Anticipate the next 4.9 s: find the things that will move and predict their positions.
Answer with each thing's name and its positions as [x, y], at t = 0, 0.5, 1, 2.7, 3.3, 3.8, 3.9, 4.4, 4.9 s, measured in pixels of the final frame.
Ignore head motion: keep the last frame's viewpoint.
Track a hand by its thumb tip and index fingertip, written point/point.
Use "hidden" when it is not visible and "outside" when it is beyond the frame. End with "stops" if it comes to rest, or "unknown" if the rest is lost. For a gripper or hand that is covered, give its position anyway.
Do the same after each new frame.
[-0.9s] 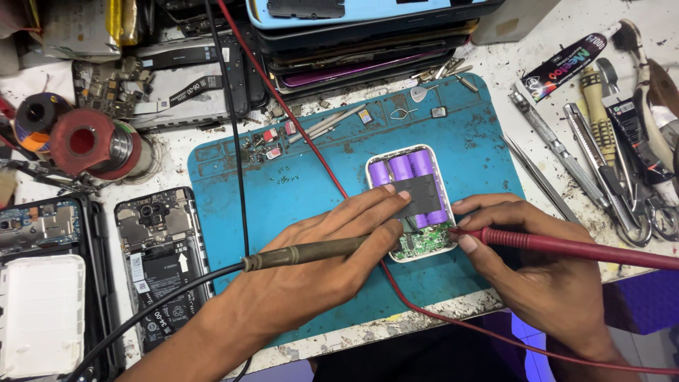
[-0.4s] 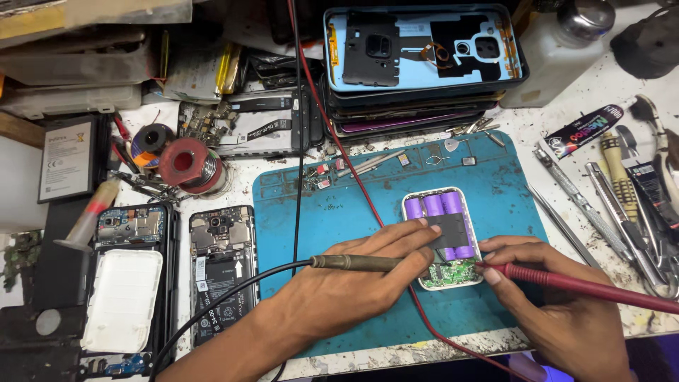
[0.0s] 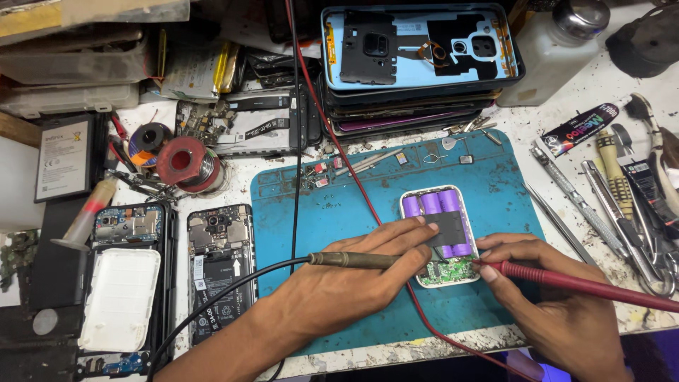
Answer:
olive-grey multimeter probe with black lead: [356, 260] [321, 296] outside hidden hidden hidden hidden hidden hidden
red multimeter probe: [582, 285] outside outside hidden hidden hidden hidden hidden hidden
flux syringe with red band: [88, 213] [88, 213] [88, 213] [76, 185] outside [344, 237] [376, 243] [471, 318] [508, 293]
metal tweezers: [559, 223] [559, 223] [559, 223] hidden hidden [458, 324] [467, 336] hidden hidden
left hand: [400, 275]/[418, 249] [498, 357]/[523, 284] outside [58, 204]/[21, 217] outside [330, 302]/[362, 235] [372, 308]/[399, 237] outside/[547, 315] [567, 356]/[571, 347]
right hand: [487, 275]/[488, 260] [496, 326]/[495, 296] outside [557, 155]/[570, 134] unknown

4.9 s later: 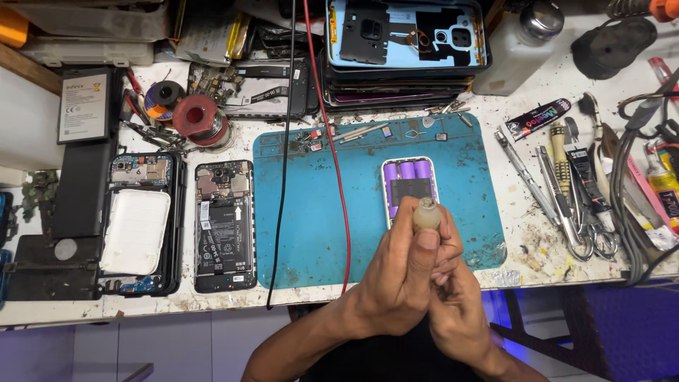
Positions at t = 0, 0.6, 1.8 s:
flux syringe with red band: [426, 219] [430, 216] [409, 223]
left hand: [435, 231]/[446, 235] [442, 229]/[448, 231] [429, 231]/[414, 210]
right hand: [422, 285]/[428, 271] [422, 280]/[429, 275] [492, 265]/[514, 252]

